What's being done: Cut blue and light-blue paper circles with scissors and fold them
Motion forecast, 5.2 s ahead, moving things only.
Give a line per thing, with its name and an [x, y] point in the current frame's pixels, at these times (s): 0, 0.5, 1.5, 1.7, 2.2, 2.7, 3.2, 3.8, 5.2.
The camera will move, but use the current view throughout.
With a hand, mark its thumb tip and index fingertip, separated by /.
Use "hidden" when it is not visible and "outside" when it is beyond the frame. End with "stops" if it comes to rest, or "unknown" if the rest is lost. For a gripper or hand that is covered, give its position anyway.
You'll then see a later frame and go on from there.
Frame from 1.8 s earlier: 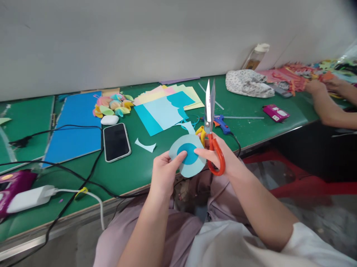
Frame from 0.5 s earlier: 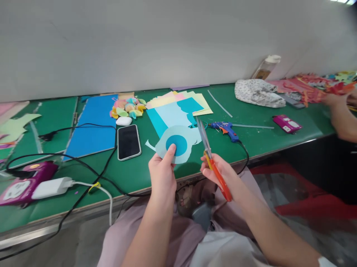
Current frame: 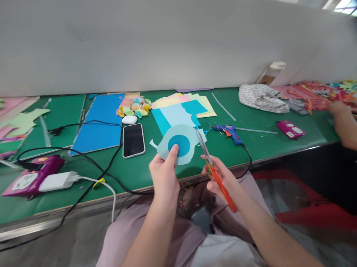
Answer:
scissors with red and yellow handles: [211, 165] [208, 168] [207, 170] [207, 170] [206, 171] [232, 154] [228, 150] [223, 141] hidden
light-blue paper with blue circle: [179, 145] [184, 146] [186, 147] [186, 147] [186, 147] [195, 152] [204, 158] [205, 157] [192, 104]
left hand: [177, 145]/[173, 144] [183, 146]/[180, 147] [186, 148]/[183, 148] [186, 147]/[183, 147] [187, 147]/[184, 147] [194, 152]/[189, 149] [204, 157]/[199, 153] [207, 158]/[201, 160] [194, 102]/[189, 106]
right hand: [203, 184]/[203, 159] [210, 189]/[196, 161] [212, 187]/[195, 164] [211, 188]/[194, 163] [208, 183]/[194, 165] [216, 157]/[219, 145] [210, 155]/[215, 140] [209, 153]/[209, 138] unknown

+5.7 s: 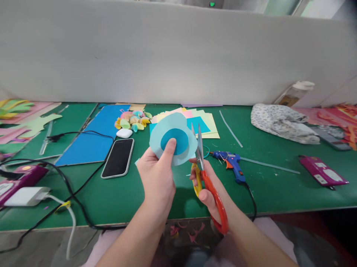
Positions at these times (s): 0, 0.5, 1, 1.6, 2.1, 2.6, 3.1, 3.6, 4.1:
light-blue paper with blue circle: [174, 140] [171, 139] [176, 144] [177, 146] [175, 145] [175, 146] [176, 148] [175, 148] [173, 149]
right hand: [205, 195]/[190, 162] [205, 198]/[190, 169] [211, 197]/[193, 161] [209, 194]/[193, 164] [208, 195]/[192, 167] [212, 201]/[193, 164] [211, 201]/[193, 167] unknown

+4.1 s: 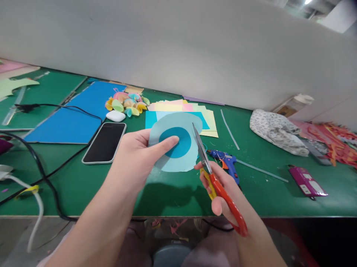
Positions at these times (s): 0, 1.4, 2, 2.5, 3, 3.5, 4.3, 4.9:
scissors with red and yellow handles: [210, 174] [219, 180] [222, 182] [249, 173] [225, 169] [233, 160] [232, 160] [233, 178]
light-blue paper with blue circle: [175, 142] [175, 152] [175, 154] [181, 159] [201, 181] [203, 163] [202, 162] [176, 137]
left hand: [182, 136]/[175, 139] [182, 150]/[176, 150] [182, 150]/[178, 153] [188, 156]/[183, 159] [207, 178]/[194, 186] [208, 159]/[195, 138] [208, 160]/[194, 136] [179, 137]/[155, 111]
right hand: [219, 208]/[195, 170] [222, 218]/[206, 179] [226, 222]/[210, 182] [248, 194]/[231, 165] [208, 177]/[213, 166] [213, 160]/[222, 154] [213, 160]/[222, 154] [236, 211]/[211, 168]

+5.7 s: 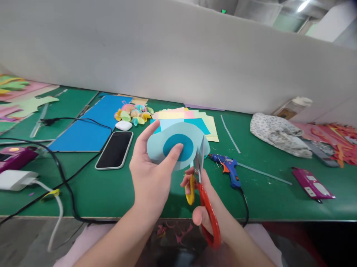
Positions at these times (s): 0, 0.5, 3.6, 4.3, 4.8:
light-blue paper with blue circle: [178, 146] [185, 150] [177, 151] [173, 151] [170, 153]
left hand: [181, 141]/[159, 124] [186, 149]/[165, 127] [180, 148]/[170, 126] [179, 147]/[168, 125] [176, 149]/[166, 126]
right hand: [198, 227]/[186, 174] [202, 219]/[190, 172] unknown

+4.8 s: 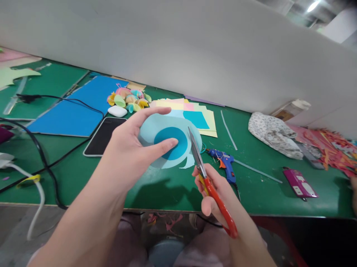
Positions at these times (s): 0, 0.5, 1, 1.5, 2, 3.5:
scissors with red and yellow handles: [206, 179] [207, 180] [209, 181] [211, 183] [214, 184] [220, 164]
light-blue paper with blue circle: [171, 142] [169, 143] [168, 145] [168, 146] [169, 148] [198, 175]
left hand: [178, 139]/[168, 112] [176, 140]/[168, 114] [176, 143]/[169, 114] [176, 144]/[170, 115] [177, 146]/[174, 118] [202, 176]/[207, 148]
right hand: [204, 213]/[193, 178] [203, 214]/[196, 180] [201, 210]/[199, 183] [205, 210]/[202, 185] [197, 209]/[206, 188] [203, 172]/[210, 162]

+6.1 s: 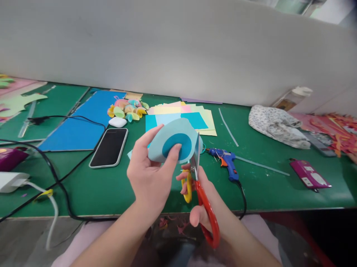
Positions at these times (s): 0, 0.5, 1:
light-blue paper with blue circle: [176, 143] [184, 149] [182, 148]
left hand: [178, 148]/[161, 127] [186, 152]/[171, 132] [185, 150]/[169, 129]
right hand: [198, 229]/[183, 168] [205, 218]/[189, 171] [206, 217]/[188, 171]

